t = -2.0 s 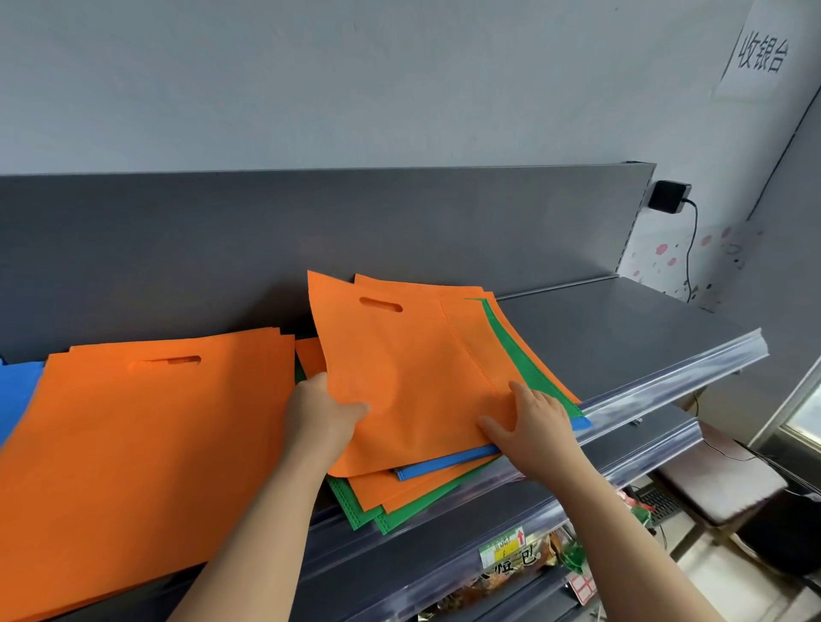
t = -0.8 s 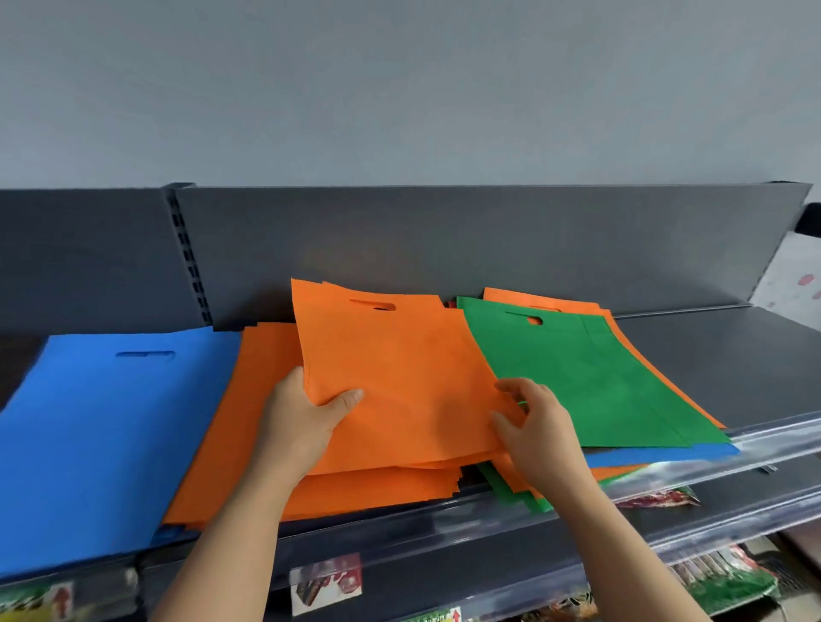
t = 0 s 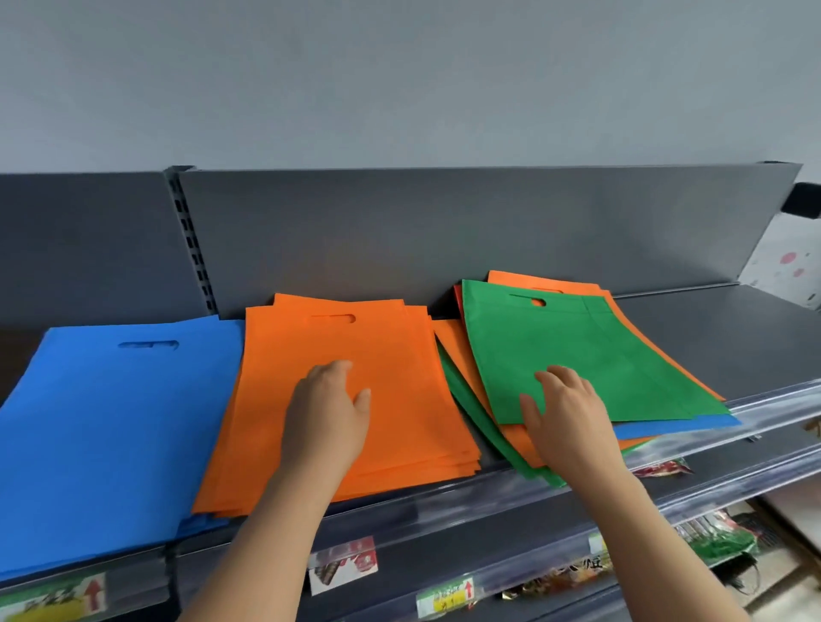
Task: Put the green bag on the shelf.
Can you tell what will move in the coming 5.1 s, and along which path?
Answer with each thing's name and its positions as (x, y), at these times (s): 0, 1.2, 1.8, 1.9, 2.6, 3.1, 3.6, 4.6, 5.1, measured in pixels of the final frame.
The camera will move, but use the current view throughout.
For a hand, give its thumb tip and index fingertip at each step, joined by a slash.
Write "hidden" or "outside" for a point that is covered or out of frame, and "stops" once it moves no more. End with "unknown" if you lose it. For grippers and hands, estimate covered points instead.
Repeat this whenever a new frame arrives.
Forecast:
green bags: (571, 354) (553, 351) (517, 337) (498, 338) (51, 515) outside outside hidden hidden
left hand: (363, 381)/(347, 357) (518, 375)/(508, 354) (476, 361)/(465, 338) (453, 363)/(445, 341) outside outside unknown
right hand: (526, 395)/(541, 377) (623, 392)/(637, 369) (593, 373)/(589, 347) (577, 371)/(569, 345) (256, 456)/(246, 424) outside outside outside outside

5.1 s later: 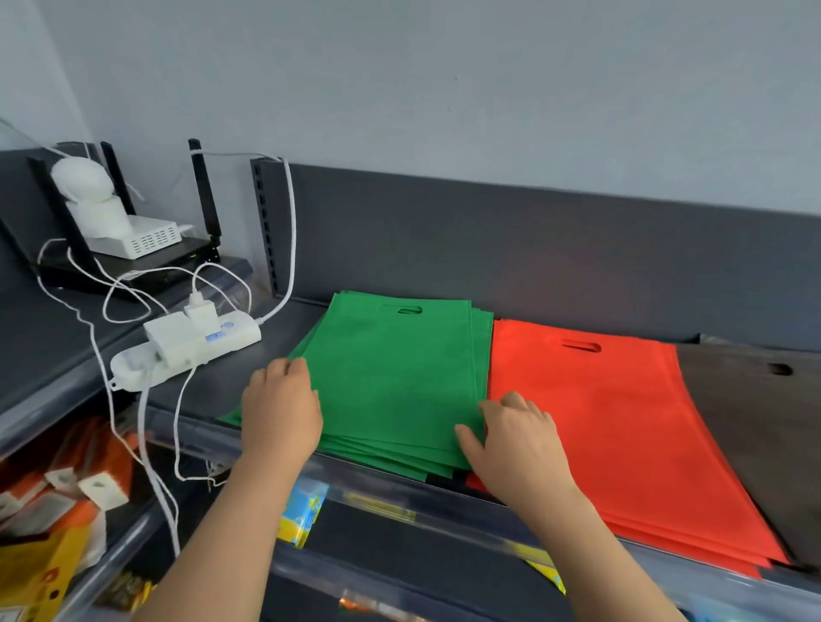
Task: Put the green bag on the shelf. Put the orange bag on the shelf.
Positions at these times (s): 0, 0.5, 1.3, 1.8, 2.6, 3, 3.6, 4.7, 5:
green bags: (395, 372) (377, 356) stops
left hand: (312, 387)/(297, 360) (540, 422)/(533, 395) outside outside outside outside outside outside outside
right hand: (460, 419)/(481, 421) (648, 467)/(660, 439) outside outside outside outside outside outside outside

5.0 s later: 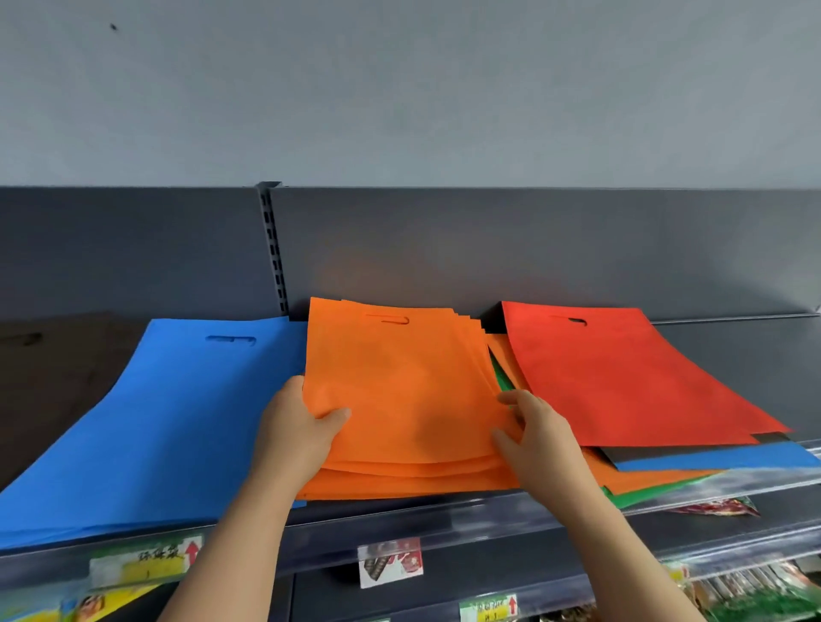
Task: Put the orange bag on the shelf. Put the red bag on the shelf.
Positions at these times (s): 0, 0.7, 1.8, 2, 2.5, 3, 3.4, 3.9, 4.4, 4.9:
red bag: (616, 376) (616, 376) (607, 380) (598, 365) (508, 355) (266, 399) (9, 486) outside outside outside
left hand: (349, 403)/(325, 380) (459, 389)/(450, 364) (563, 391)/(551, 372) (565, 377)/(571, 357) (472, 373)/(470, 346) (130, 467)/(121, 460) outside outside outside outside
right hand: (496, 426)/(497, 390) (588, 413)/(600, 403) (695, 423)/(702, 403) (690, 415)/(699, 416) (614, 392)/(608, 363) (369, 416)/(365, 381) (75, 497)/(76, 454) outside outside outside

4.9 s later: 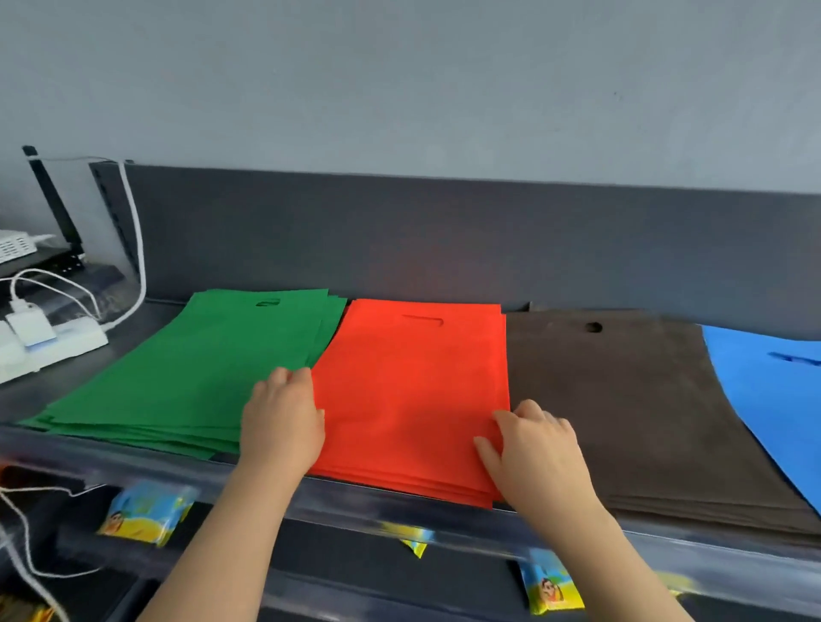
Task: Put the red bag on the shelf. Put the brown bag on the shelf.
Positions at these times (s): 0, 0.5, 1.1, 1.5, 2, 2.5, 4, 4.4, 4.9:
red bag: (410, 391) (393, 379) stops
left hand: (321, 404)/(304, 371) (476, 412)/(478, 388) outside outside outside outside outside outside outside
right hand: (477, 441)/(499, 442) (609, 458)/(623, 434) outside outside outside outside outside outside outside

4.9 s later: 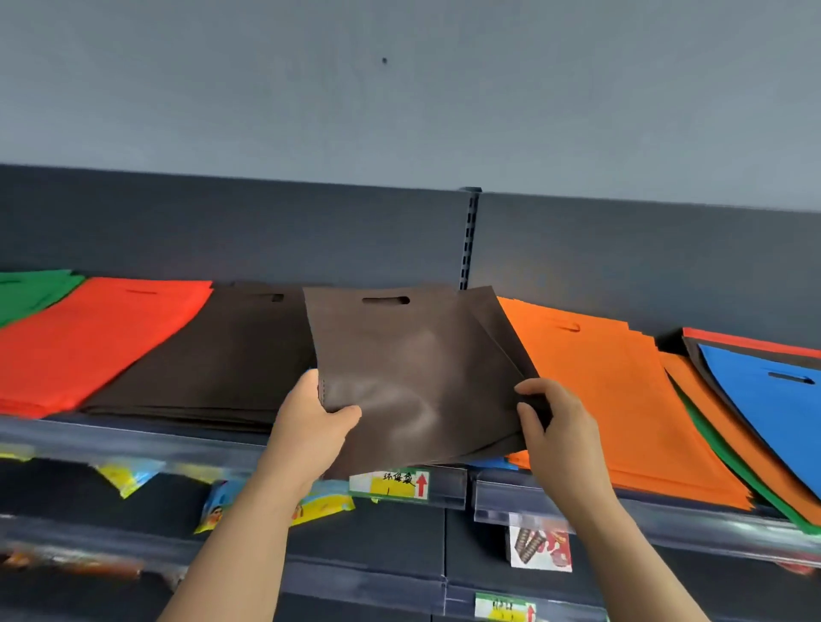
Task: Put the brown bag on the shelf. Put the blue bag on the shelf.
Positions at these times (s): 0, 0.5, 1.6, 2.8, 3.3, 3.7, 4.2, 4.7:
brown bags: (417, 378) (283, 360) (245, 350) stops
blue bags: (776, 410) (776, 410) (776, 410) (776, 410) (776, 410) (766, 448) (766, 443) (714, 392)
left hand: (355, 409)/(353, 387) (200, 385)/(203, 368) (213, 343)/(221, 324) (643, 422)/(632, 400) (751, 424)/(741, 404) (760, 434)/(720, 380) (767, 438)/(751, 408) (763, 393)/(749, 359)
right hand: (525, 407)/(514, 390) (368, 377)/(367, 357) (317, 373)/(342, 352) (776, 466)/(787, 468) outside outside outside outside

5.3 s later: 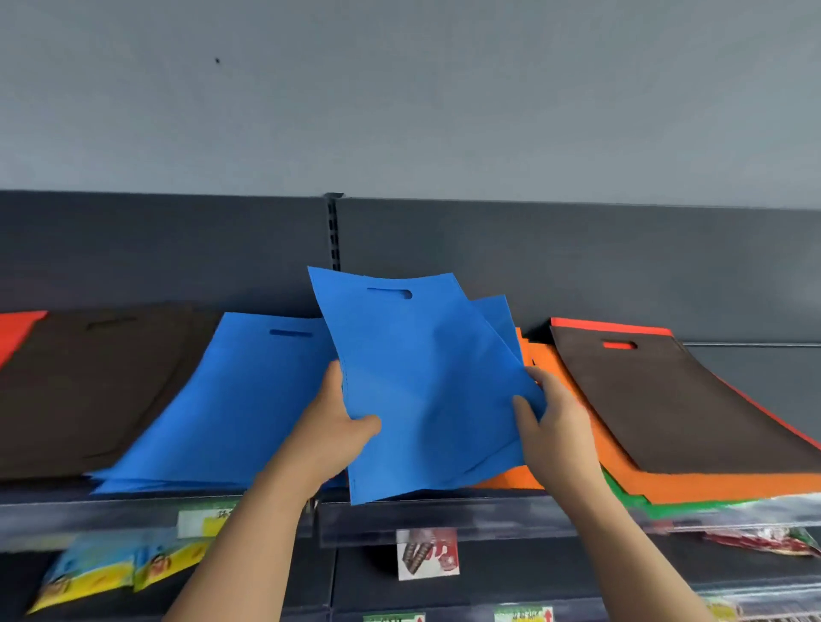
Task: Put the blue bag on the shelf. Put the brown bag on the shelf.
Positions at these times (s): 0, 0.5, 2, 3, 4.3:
blue bags: (423, 385) (250, 397) (386, 370) stops
brown bags: (673, 404) (673, 404) (673, 404) (573, 406) (466, 369)
left hand: (375, 417)/(377, 364) (170, 414)/(175, 396) (603, 414)/(605, 417) (625, 413)/(611, 398) (493, 372)/(478, 347)
right hand: (521, 392)/(526, 358) (346, 407)/(361, 376) (724, 446)/(737, 464) (710, 441)/(729, 413) (618, 403)/(631, 374)

